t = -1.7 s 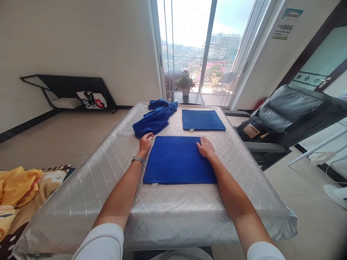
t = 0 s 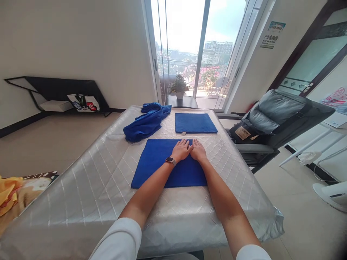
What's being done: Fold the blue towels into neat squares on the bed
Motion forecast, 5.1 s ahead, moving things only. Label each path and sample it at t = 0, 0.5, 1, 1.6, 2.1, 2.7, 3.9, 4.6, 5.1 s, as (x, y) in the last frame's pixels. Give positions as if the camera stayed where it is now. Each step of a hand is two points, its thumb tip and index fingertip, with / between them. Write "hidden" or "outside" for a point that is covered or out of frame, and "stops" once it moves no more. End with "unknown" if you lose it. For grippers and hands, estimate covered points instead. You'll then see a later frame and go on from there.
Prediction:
left hand: (193, 146)/(191, 141) (158, 144)/(152, 140) (159, 144)/(154, 139) (159, 144)/(152, 139) (199, 148)/(200, 142) (165, 144)/(159, 139) (192, 155)/(190, 148) (152, 170)/(149, 159) (198, 177)/(197, 163)
right hand: (190, 146)/(194, 140) (189, 145)/(194, 140) (190, 145)/(194, 139) (188, 145)/(193, 139) (191, 149)/(193, 140) (188, 145)/(193, 139) (190, 153)/(193, 146) (192, 165)/(196, 155) (195, 176)/(197, 165)

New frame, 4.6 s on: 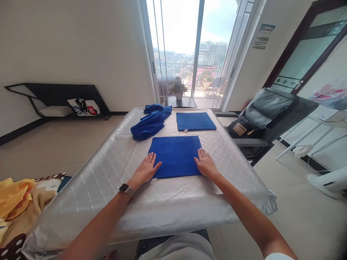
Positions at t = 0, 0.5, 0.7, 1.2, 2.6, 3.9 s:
left hand: (159, 163)/(155, 155) (201, 167)/(199, 156) (184, 170)/(184, 158) (154, 181)/(153, 167) (164, 153)/(158, 146) (171, 153)/(170, 147)
right hand: (195, 158)/(198, 150) (198, 167)/(199, 158) (197, 167)/(199, 158) (198, 167)/(200, 158) (192, 153)/(194, 147) (190, 141)/(193, 136)

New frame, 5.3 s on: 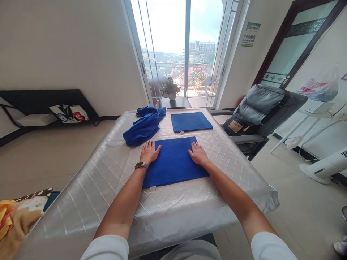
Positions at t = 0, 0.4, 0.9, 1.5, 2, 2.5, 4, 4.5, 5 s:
left hand: (160, 146)/(153, 142) (160, 146)/(152, 142) (197, 149)/(195, 144) (156, 157)/(149, 151) (157, 157)/(149, 151) (177, 165)/(174, 156) (155, 190)/(156, 185) (156, 190)/(155, 185) (196, 154)/(195, 149)
right hand: (189, 150)/(192, 143) (189, 150)/(192, 143) (190, 153)/(191, 144) (189, 150)/(192, 144) (192, 160)/(194, 151) (194, 171)/(197, 161) (196, 168)/(196, 158) (190, 155)/(194, 147) (192, 156)/(193, 148)

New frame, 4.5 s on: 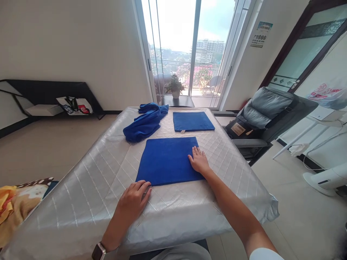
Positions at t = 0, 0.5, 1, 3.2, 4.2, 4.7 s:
left hand: (151, 190)/(151, 185) (195, 156)/(194, 150) (165, 157)/(158, 149) unknown
right hand: (189, 156)/(193, 148) (191, 157)/(192, 149) (190, 155)/(193, 148) (188, 144)/(191, 138) stops

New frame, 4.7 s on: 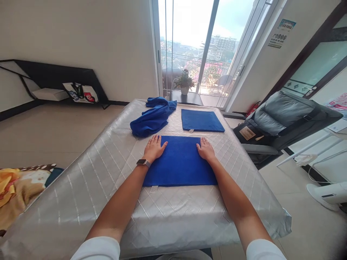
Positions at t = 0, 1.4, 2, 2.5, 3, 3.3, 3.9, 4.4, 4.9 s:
left hand: (166, 143)/(160, 136) (166, 143)/(158, 137) (202, 152)/(201, 146) (168, 149)/(162, 142) (166, 148)/(158, 141) (166, 148)/(159, 141) (183, 149)/(186, 152) (200, 144)/(199, 140) (173, 142)/(169, 136)
right hand: (197, 144)/(201, 138) (197, 150)/(200, 144) (198, 152)/(199, 144) (197, 150)/(200, 144) (197, 147)/(201, 140) (195, 143)/(199, 137) stops

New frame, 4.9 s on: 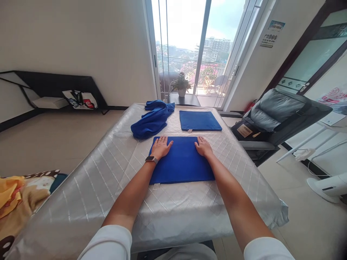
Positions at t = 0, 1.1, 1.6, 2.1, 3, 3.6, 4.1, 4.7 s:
left hand: (173, 142)/(168, 137) (168, 142)/(162, 137) (164, 140)/(158, 136) (200, 158)/(195, 148) (168, 142)/(160, 137) (199, 159)/(194, 149) (201, 163)/(198, 153) (165, 169)/(159, 158)
right hand: (195, 142)/(198, 137) (194, 149)/(198, 143) (194, 149)/(198, 143) (195, 150)/(198, 143) (195, 149)/(199, 143) (198, 158)/(201, 150) stops

